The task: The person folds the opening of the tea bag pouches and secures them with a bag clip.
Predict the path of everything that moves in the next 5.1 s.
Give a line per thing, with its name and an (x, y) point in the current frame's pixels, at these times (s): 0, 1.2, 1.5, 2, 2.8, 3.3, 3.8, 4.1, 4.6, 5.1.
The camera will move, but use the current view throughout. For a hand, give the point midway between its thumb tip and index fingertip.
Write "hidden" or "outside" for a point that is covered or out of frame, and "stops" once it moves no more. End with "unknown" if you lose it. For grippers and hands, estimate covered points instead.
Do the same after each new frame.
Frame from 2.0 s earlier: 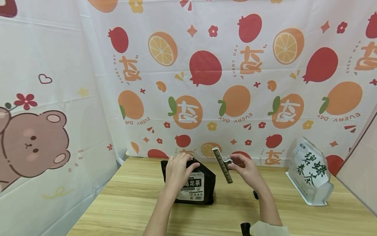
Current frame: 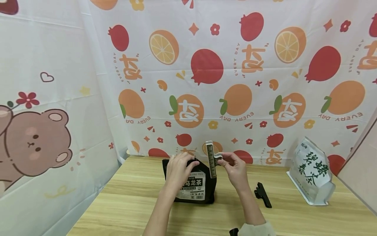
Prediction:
black oolong tea pouch: (191, 183) (192, 184) (191, 184) (190, 182) (190, 183) (189, 181) (190, 182) (190, 181) (188, 178) (184, 175)
white bag clip with dark label: (212, 159) (206, 166) (205, 166) (200, 164) (198, 164) (198, 162) (199, 163) (198, 162) (197, 159) (193, 157)
left hand: (187, 163) (188, 166) (186, 166) (159, 166) (162, 168) (163, 169) (165, 176) (163, 176) (160, 174) (157, 173)
right hand: (209, 159) (201, 164) (200, 164) (196, 163) (192, 163) (197, 167) (198, 178) (198, 179) (196, 178) (192, 176)

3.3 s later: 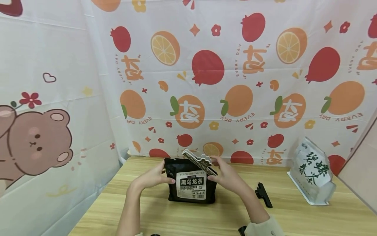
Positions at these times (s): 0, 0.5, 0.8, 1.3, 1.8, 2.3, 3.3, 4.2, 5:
black oolong tea pouch: (191, 182) (191, 182) (191, 181) (189, 179) (186, 175) (184, 172) stops
white bag clip with dark label: (200, 163) (200, 163) (200, 162) (198, 160) (195, 158) (193, 155) stops
left hand: (165, 170) (167, 177) (165, 177) (161, 175) (159, 173) (156, 169) (154, 166) (155, 184) (202, 187)
right hand: (198, 167) (199, 179) (199, 179) (197, 178) (193, 176) (191, 174) (191, 171) (215, 171) (260, 163)

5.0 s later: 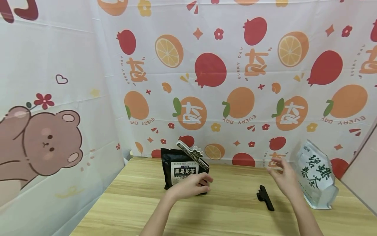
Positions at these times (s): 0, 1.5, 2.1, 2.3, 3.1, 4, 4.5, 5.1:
white tea pouch with green characters: (315, 175) (312, 172) (311, 175) (310, 175) (310, 180) (308, 186) stops
left hand: (203, 186) (240, 181) (247, 183) (250, 184) (254, 177) (268, 180) (274, 183) (276, 186)
right hand: (261, 164) (315, 178) (317, 181) (317, 181) (317, 186) (320, 192) (320, 195) (323, 192)

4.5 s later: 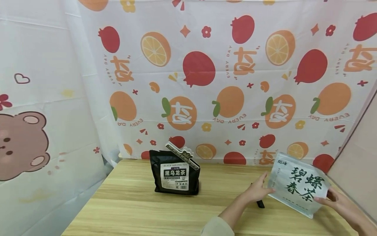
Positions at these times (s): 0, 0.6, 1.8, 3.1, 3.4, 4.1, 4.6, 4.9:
white tea pouch with green characters: (298, 184) (297, 184) (292, 182) (276, 179) (272, 178) (261, 174) (256, 173) (252, 173)
black bag clip: (260, 203) (260, 203) (260, 207) (244, 203) (240, 203) (233, 196) (228, 197) (225, 197)
left hand: (264, 181) (267, 185) (263, 185) (247, 178) (243, 177) (234, 174) (229, 175) (225, 174)
right hand: (308, 191) (311, 188) (302, 189) (283, 184) (280, 182) (269, 177) (263, 176) (260, 176)

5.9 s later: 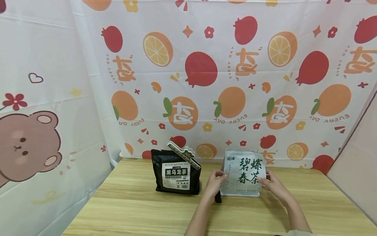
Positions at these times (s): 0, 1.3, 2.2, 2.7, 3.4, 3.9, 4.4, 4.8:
black bag clip: (218, 197) (217, 184) stops
left hand: (216, 175) (216, 173) (222, 152) (245, 153) (242, 153) (246, 157) stops
right hand: (250, 175) (251, 176) (258, 164) (256, 156) (250, 161) (248, 162) stops

